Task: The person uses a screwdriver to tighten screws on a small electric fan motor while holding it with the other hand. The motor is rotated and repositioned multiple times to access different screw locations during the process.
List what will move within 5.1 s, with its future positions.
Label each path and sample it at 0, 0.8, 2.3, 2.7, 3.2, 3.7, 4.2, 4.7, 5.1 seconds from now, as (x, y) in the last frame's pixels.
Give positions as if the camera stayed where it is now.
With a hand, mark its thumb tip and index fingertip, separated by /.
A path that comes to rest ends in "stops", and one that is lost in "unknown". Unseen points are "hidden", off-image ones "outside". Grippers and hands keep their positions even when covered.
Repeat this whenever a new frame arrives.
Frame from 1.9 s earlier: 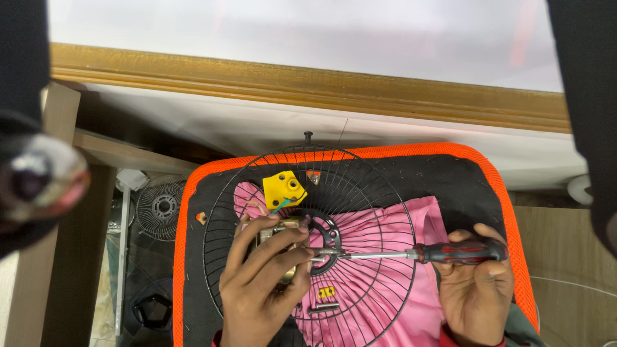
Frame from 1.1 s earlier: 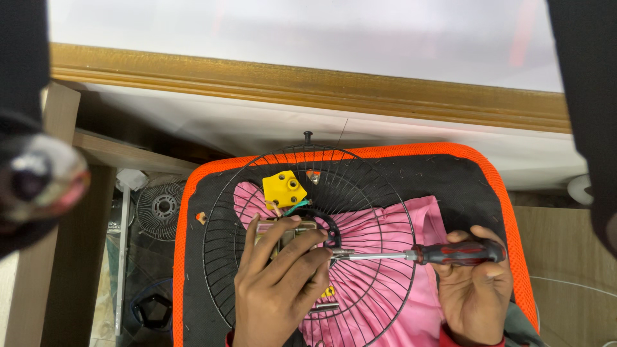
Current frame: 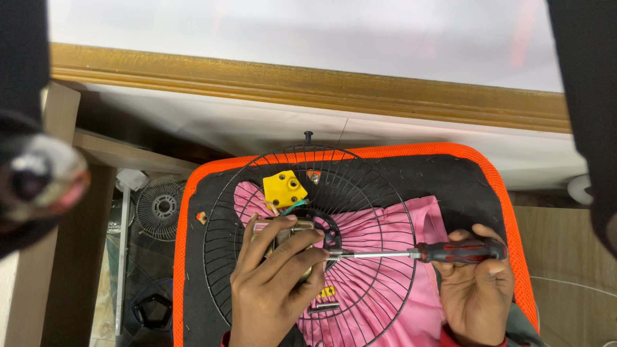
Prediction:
red and black screwdriver: (432, 253) (431, 254) (430, 263) (430, 262) (430, 272) (432, 269) (433, 266) (414, 276) (426, 267)
left hand: (322, 260)/(318, 257) (322, 261)/(318, 257) (322, 265)/(321, 261) (322, 261)/(320, 257) (321, 268)/(319, 258) (327, 266)/(320, 259) (330, 264)/(330, 259) (329, 271)/(329, 266) (331, 271)/(328, 257)
right hand: (496, 265)/(479, 238) (494, 264)/(476, 237) (474, 276)/(491, 246) (473, 276)/(486, 249) (478, 277)/(472, 264) (485, 282)/(482, 245) (497, 282)/(485, 241) (461, 273)/(460, 251) (476, 271)/(471, 255)

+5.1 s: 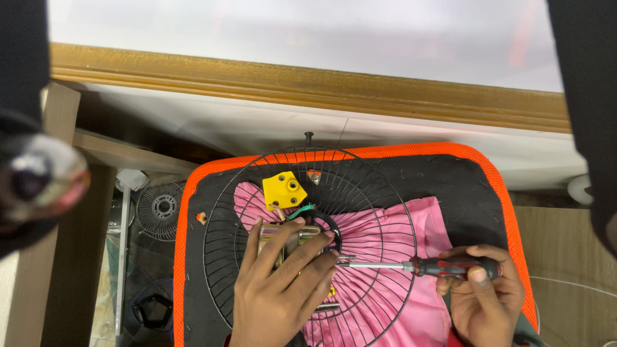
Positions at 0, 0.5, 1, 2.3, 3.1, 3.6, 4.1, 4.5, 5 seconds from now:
red and black screwdriver: (426, 267) (426, 267) (426, 269) (432, 267) (438, 281) (435, 280) (434, 283) stops
brass-coloured fan motor: (288, 254) (289, 252) (260, 248) stops
long silver screw: hidden hidden hidden hidden (343, 297) (346, 285) (343, 283) (341, 287) (349, 297)
left hand: (332, 271)/(329, 257) (325, 281)/(325, 259) (299, 270)/(294, 255) (318, 275)/(320, 250) (346, 297)/(338, 296) (337, 285)/(339, 284) (327, 284)/(334, 284) (324, 285)/(331, 284) (329, 290)/(343, 284)
right hand: (477, 271)/(472, 255) (479, 273)/(472, 257) (480, 272)/(474, 260) (486, 277)/(479, 264) (496, 279)/(485, 266) (492, 282)/(481, 269) (480, 294)/(490, 276) (470, 286)/(469, 265) (481, 269)/(469, 256)

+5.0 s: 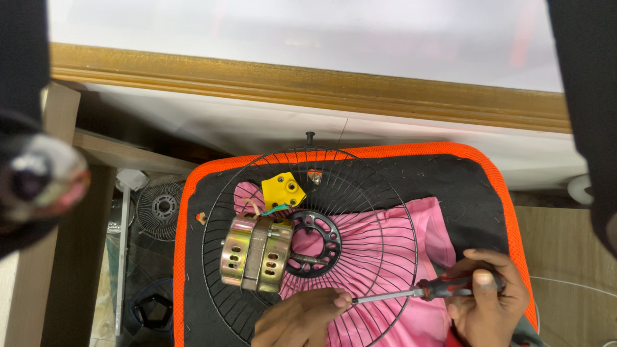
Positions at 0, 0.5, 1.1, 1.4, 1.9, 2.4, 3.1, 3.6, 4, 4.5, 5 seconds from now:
red and black screwdriver: (434, 289) (432, 291) (423, 280) stops
long silver screw: (349, 301) (345, 301) (330, 297) (327, 290) (324, 300) (326, 306) (332, 311) (341, 312) (345, 324) (344, 318) (345, 323)
left hand: (329, 294)/(343, 288) (333, 290)/(336, 292) (342, 299)/(325, 262) (338, 293)/(316, 254) (342, 303)/(316, 255) (342, 308)/(273, 237) (344, 329)/(336, 274) (344, 319)/(335, 308) (339, 317)/(333, 303) (340, 322)/(331, 312) (336, 323)/(331, 315)
right hand: (482, 273)/(470, 259) (478, 273)/(471, 260) (420, 295)/(428, 271) (366, 302)/(367, 297) (345, 298)/(348, 291) (342, 295)/(348, 295) (355, 305)/(353, 302) (354, 308)/(353, 298) (357, 305)/(351, 301) (349, 311)/(350, 301) (347, 306)/(363, 301)

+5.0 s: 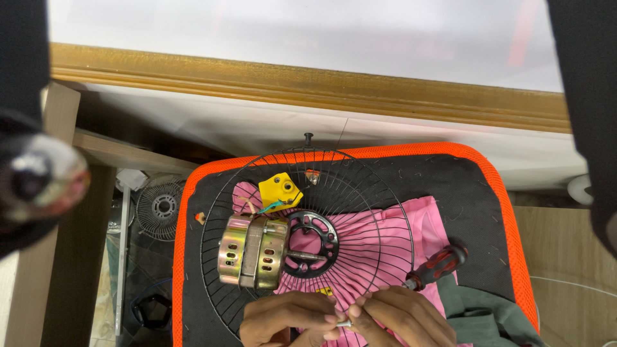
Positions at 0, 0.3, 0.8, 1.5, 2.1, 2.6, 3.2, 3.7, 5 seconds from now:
brass-coloured fan motor: (254, 252) (254, 252) (254, 252) (254, 251) (264, 260) (300, 267) (308, 264) (307, 269) (306, 271)
long silver screw: (343, 324) (344, 323) (340, 318) (338, 293) (341, 293) (333, 296) (342, 285) stops
left hand: (335, 324)/(329, 316) (341, 324)/(328, 317) (344, 316)/(332, 315) (299, 268)/(235, 220) (292, 280)/(236, 227) (318, 294)/(289, 242) (330, 286)/(304, 243) (335, 290)/(304, 246) (352, 298)/(315, 245)
right hand: (346, 307)/(362, 302) (345, 308)/(350, 307) (344, 307)/(345, 301) (357, 284)/(355, 279) (360, 293)/(358, 284) (351, 296)/(352, 289) (353, 289)/(357, 286) (349, 293)/(358, 285) (357, 285)/(361, 283)

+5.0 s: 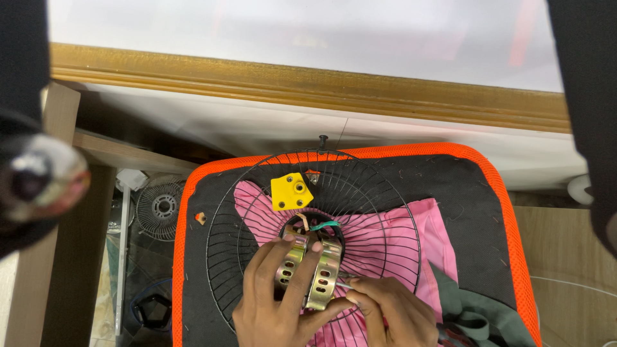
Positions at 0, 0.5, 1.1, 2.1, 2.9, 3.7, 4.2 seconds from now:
red and black screwdriver: (447, 336) (447, 336) (447, 336) hidden (504, 315) (447, 271) (445, 258)
brass-coloured fan motor: (307, 272) (308, 271) (308, 272) (305, 272) (296, 266) (303, 265) (297, 255)
long silver screw: (344, 286) (349, 287) (349, 287) (347, 285) (340, 277) (348, 273) (342, 260)
left hand: (353, 299)/(316, 246) (355, 303)/(316, 247) (354, 302)/(319, 247) (348, 292)/(315, 245) (337, 288)/(303, 239) (335, 296)/(321, 247) (330, 284)/(324, 243)
right hand: (357, 286)/(361, 284) (351, 299)/(363, 278) (349, 302)/(361, 279) (399, 307)/(406, 279) (484, 327)/(477, 302) (508, 274)/(510, 251) (501, 273)/(505, 252)

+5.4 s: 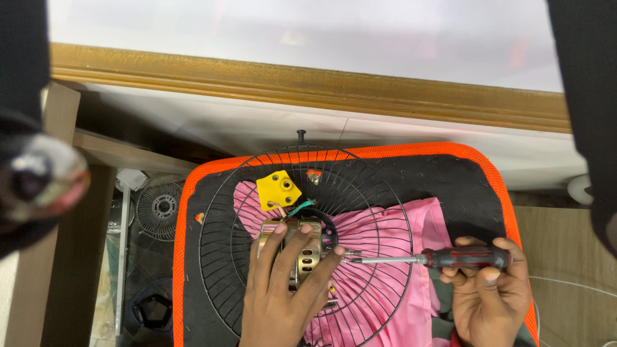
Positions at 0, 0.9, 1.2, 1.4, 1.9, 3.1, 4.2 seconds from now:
long silver screw: (347, 260) (347, 262) (347, 263) (347, 261) (346, 260) (334, 262) (339, 265)
left hand: (329, 284)/(338, 253) (330, 288)/(340, 255) (328, 284)/(340, 254) (328, 281)/(340, 254) (328, 283)/(339, 254) (328, 282)/(314, 260) (330, 282)/(328, 259)
right hand: (493, 274)/(495, 250) (494, 274)/(494, 250) (493, 274)/(494, 250) (494, 274)/(493, 250) (495, 274)/(495, 250) (499, 277)/(488, 256) (507, 273)/(496, 246)

